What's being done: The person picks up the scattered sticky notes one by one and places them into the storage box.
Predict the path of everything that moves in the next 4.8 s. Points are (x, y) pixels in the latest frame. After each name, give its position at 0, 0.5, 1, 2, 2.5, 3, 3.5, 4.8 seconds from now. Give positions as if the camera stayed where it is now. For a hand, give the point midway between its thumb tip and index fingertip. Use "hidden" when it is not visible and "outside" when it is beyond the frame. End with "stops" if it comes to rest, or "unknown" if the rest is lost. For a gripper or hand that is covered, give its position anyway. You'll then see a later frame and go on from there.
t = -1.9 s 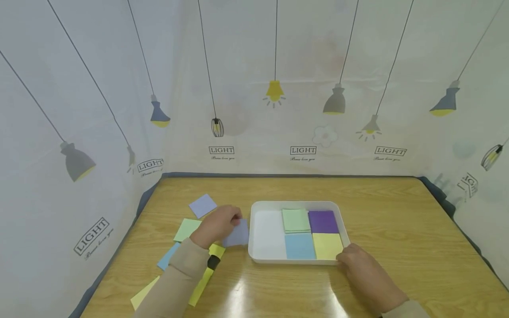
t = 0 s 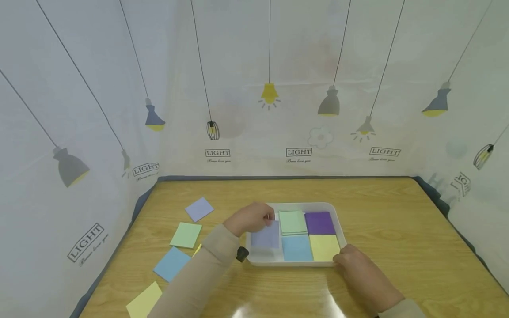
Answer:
lavender sticky note pad: (265, 235) (267, 242) (267, 247) stops
left hand: (271, 220) (274, 228) (271, 235) (270, 237) (270, 236) (265, 229) (258, 225) (226, 210)

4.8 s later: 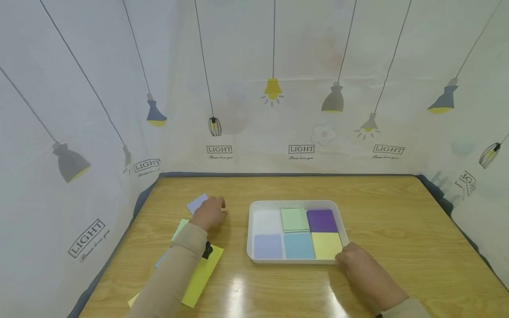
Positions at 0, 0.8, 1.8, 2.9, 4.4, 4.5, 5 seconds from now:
lavender sticky note pad: (200, 205) (203, 206) (202, 206) (201, 207) (204, 204) (207, 205) (222, 201)
left hand: (227, 207) (209, 199) (207, 200) (204, 203) (208, 190) (210, 189) (225, 186)

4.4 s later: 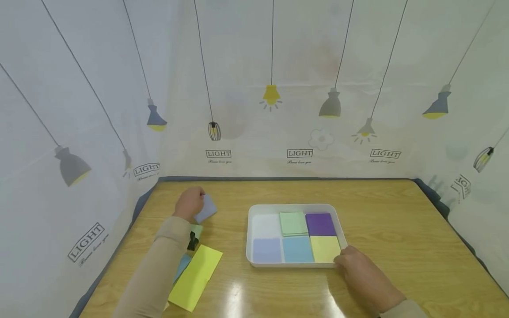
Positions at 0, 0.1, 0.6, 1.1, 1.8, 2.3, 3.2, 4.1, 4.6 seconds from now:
lavender sticky note pad: (204, 208) (206, 208) (221, 204) (232, 204) (250, 212) (258, 220) (264, 238) (268, 248) (267, 249)
left hand: (207, 194) (209, 193) (224, 189) (235, 190) (254, 196) (263, 204) (271, 222) (271, 235) (271, 235)

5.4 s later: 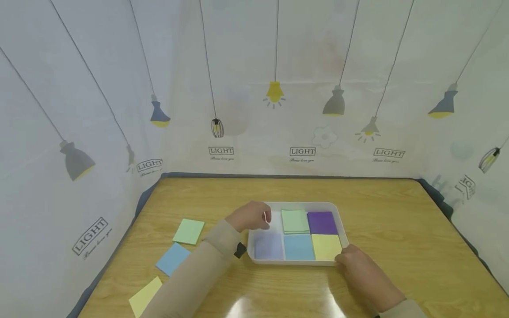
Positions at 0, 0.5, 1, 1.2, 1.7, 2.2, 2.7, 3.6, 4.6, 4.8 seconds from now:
bright yellow sticky note pad: (211, 259) (211, 259) (211, 259) (211, 259) (211, 259) (211, 259) (205, 259) (211, 249) (229, 231) (233, 229)
left hand: (268, 223) (263, 223) (247, 225) (238, 228) (229, 240) (219, 248) (219, 248) (225, 235) (238, 221) (240, 218)

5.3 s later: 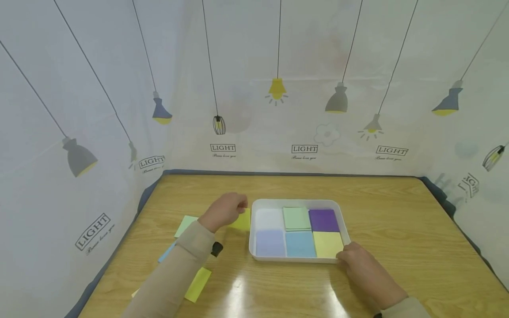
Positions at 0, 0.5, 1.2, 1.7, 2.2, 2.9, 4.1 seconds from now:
bright yellow sticky note pad: (239, 219) (245, 212) (257, 214) (267, 215) (268, 218) stops
left hand: (247, 208) (252, 201) (264, 202) (273, 202) (274, 206) (275, 206) (268, 208)

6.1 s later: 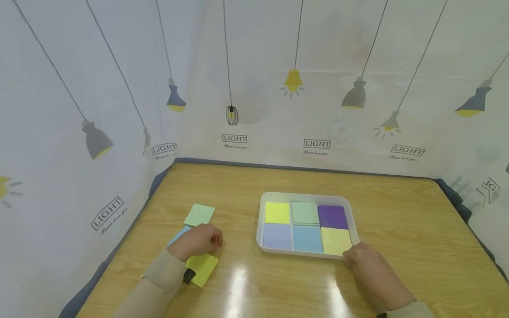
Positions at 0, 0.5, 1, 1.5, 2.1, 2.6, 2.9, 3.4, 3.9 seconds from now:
bright yellow sticky note pad: (200, 269) (199, 269) (199, 271) (199, 271) (206, 262) (210, 258) (219, 249) (234, 238) (252, 231)
left hand: (221, 243) (213, 254) (214, 253) (212, 253) (218, 244) (222, 240) (229, 231) (242, 223) (259, 216)

